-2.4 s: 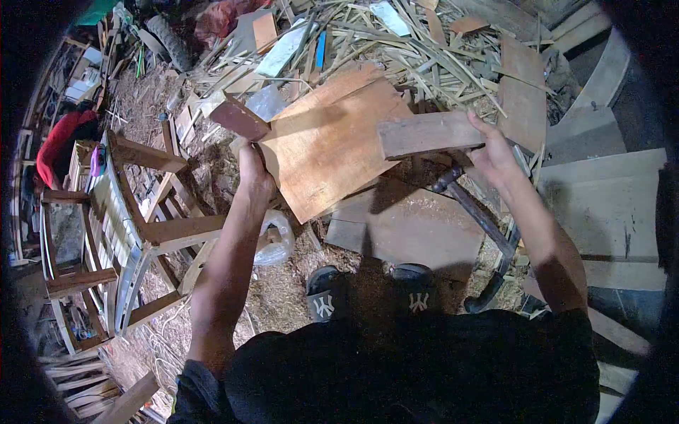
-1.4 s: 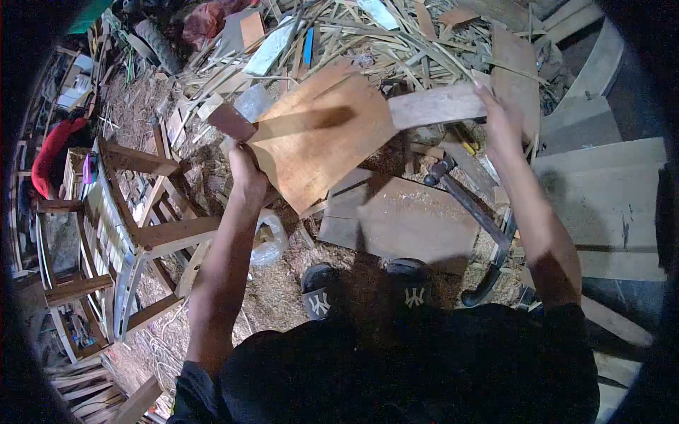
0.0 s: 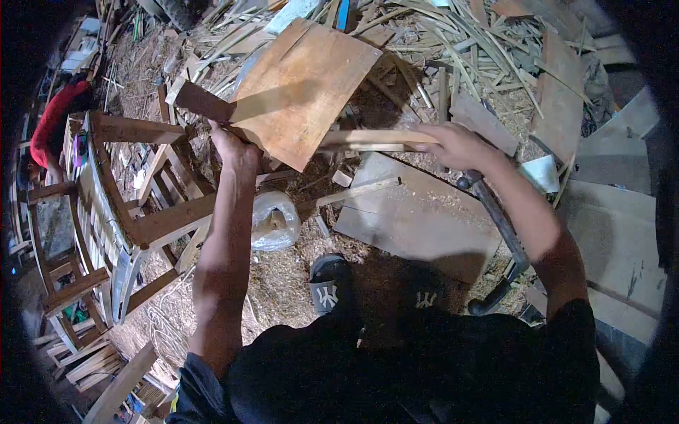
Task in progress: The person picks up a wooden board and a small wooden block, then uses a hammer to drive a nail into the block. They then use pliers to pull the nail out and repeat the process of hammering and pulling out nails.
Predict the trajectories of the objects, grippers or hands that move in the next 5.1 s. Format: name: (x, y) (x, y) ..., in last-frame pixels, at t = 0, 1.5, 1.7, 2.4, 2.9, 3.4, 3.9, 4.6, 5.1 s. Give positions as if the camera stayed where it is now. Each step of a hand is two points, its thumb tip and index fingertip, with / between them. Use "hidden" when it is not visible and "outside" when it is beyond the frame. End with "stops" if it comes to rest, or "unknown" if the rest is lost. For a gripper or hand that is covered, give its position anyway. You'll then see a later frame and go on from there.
orange plywood sheet: (303, 93) (329, 98) stops
orange plank with attached pale strip: (373, 139) (434, 184) (431, 196) (427, 212) (419, 207) (408, 167) (366, 118) (363, 135) (363, 135)
thin pale wooden stick: (359, 191) (359, 191) (359, 191) (359, 191) (359, 191) (359, 191) (359, 191) (366, 192) (375, 193)
claw hammer with wooden handle: (442, 93) (442, 93) (442, 93) (442, 93) (442, 93) (442, 93) (449, 120) (467, 173) (447, 206)
left hand: (210, 111)/(234, 96) (381, 167)/(363, 142) (379, 180)/(359, 152) (378, 192)/(352, 164) (379, 207)/(357, 178) (373, 170)/(340, 165) (322, 146)/(304, 148) (346, 202)/(341, 178) (363, 204)/(380, 183)
right hand: (426, 146)/(417, 133) (471, 212)/(461, 193) (467, 209)/(450, 223) (456, 236)/(449, 240) (449, 239)/(452, 223) (465, 168)/(467, 160) (434, 131)/(452, 131) (464, 208)/(462, 207) (446, 244)/(447, 233)

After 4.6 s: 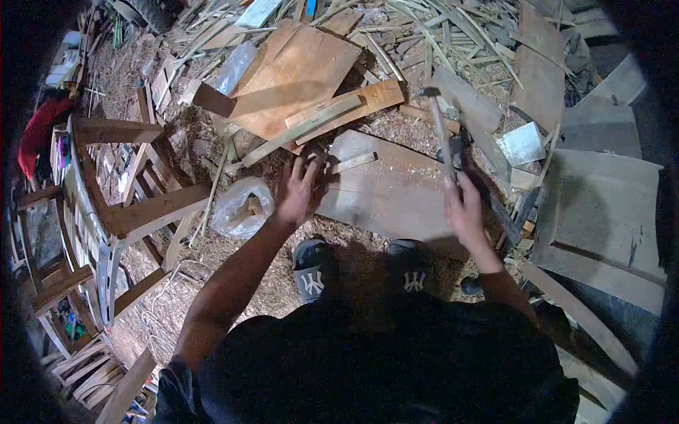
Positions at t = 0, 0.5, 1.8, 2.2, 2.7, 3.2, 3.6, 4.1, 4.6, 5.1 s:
thin pale wooden stick: (339, 167) (347, 166) (350, 165) (350, 167) (349, 168) (350, 168) (353, 163) (386, 167) (392, 173) (393, 181)
claw hammer with wooden handle: (442, 138) (425, 176) (409, 171) (409, 166) (398, 171) (394, 177) (412, 169) (431, 132) stops
left hand: (322, 182)/(315, 157) (339, 182)/(354, 158) (339, 185)/(351, 154) (337, 181)/(348, 160) (337, 183)/(351, 157) (334, 183)/(349, 156) (339, 179)/(351, 157) (364, 189)/(378, 160) (365, 193)/(381, 169) (369, 200)/(388, 172)
right hand: (445, 178)/(443, 178) (429, 218)/(430, 207) (422, 211)/(418, 191) (427, 203)/(427, 183) (422, 209)/(420, 188) (421, 210)/(421, 189) (431, 202)/(432, 184) (419, 162)/(423, 144) (422, 159)/(423, 153) (421, 167)/(425, 163)

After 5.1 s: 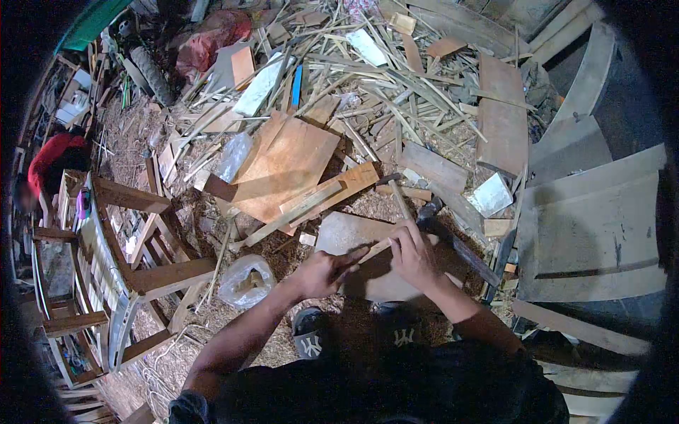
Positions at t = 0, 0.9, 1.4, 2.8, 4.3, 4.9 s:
thin pale wooden stick: (369, 253) (362, 261) (366, 270) (367, 251) (363, 238) (363, 242)
left hand: (353, 270)/(366, 246) (348, 269)/(365, 252) (350, 279)/(364, 264) (353, 264)/(356, 251) (351, 249)/(345, 255) (350, 250)/(347, 252)
right hand: (394, 237)/(397, 234) (389, 256)/(396, 244) (386, 268)/(396, 257) (399, 231)/(407, 231) (389, 213)/(395, 214) (387, 223)/(391, 227)

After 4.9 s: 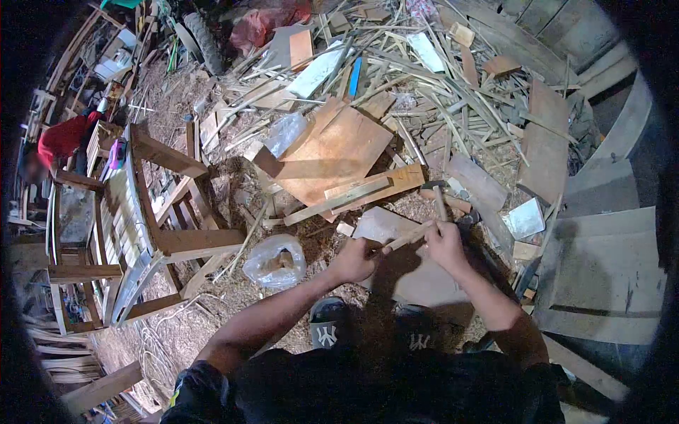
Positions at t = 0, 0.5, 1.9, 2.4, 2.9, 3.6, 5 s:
thin pale wooden stick: (401, 242) (400, 242) (398, 243) (405, 243) (372, 226) (401, 236) (415, 227)
left hand: (389, 247)/(384, 248) (387, 247)/(382, 248) (380, 252)/(378, 248) (382, 252)/(380, 250) (351, 237)/(348, 237) (371, 247)/(370, 237) (359, 221)/(360, 216)
right hand: (427, 227)/(430, 231) (428, 230)/(431, 226) (431, 224)/(434, 223) (432, 228)/(433, 226) (437, 225)/(438, 223) (437, 211)/(440, 204) (448, 224)/(448, 219)

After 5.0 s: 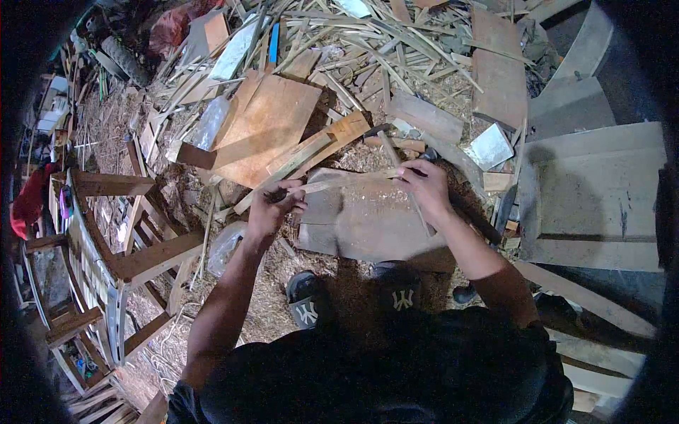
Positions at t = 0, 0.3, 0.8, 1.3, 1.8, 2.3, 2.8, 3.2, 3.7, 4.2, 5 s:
gray-brown wooden block: (425, 117) (425, 117) (425, 117) (425, 117) (419, 114) (406, 118) (364, 156) (345, 155) (346, 155) (352, 164) (356, 170)
thin pale wooden stick: (346, 181) (350, 182) (347, 183) (334, 183) (332, 174) (330, 183) stops
left hand: (299, 188)/(301, 182) (298, 188)/(302, 187) (297, 187)/(298, 182) (283, 177)/(284, 171) (278, 182)/(278, 174) (315, 153)/(314, 139) (357, 152)/(348, 121) (292, 124)/(306, 126) (293, 125)/(306, 123) (313, 133)/(318, 132) (347, 159)/(347, 136)
right hand: (400, 168)/(399, 163) (404, 160)/(405, 154) (405, 160)/(404, 156) (405, 156)/(404, 149) (420, 123)/(434, 97) (412, 137)/(429, 111) (371, 172)/(379, 132) (382, 181)/(382, 152) (382, 181)/(381, 151) (377, 175)/(387, 153) (370, 172)/(370, 146)

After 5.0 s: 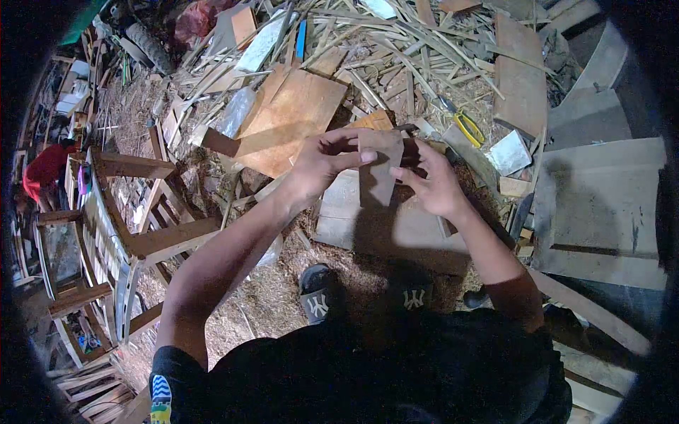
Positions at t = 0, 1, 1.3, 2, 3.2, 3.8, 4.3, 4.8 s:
gray-brown wooden block: (379, 165) (389, 155) (383, 146) (382, 144) (379, 143) (375, 143) stops
left hand: (371, 153)/(371, 132) (355, 151)/(360, 151) (344, 144)/(339, 129) (340, 142)/(328, 121) (335, 142)/(327, 117) (325, 143)/(321, 118) stops
right hand: (391, 168)/(393, 143) (430, 133)/(434, 123) (426, 137)/(430, 122) (425, 144)/(429, 124) (429, 147)/(428, 122) (430, 150)/(431, 121) (429, 149)/(426, 131) (428, 148)/(423, 133)

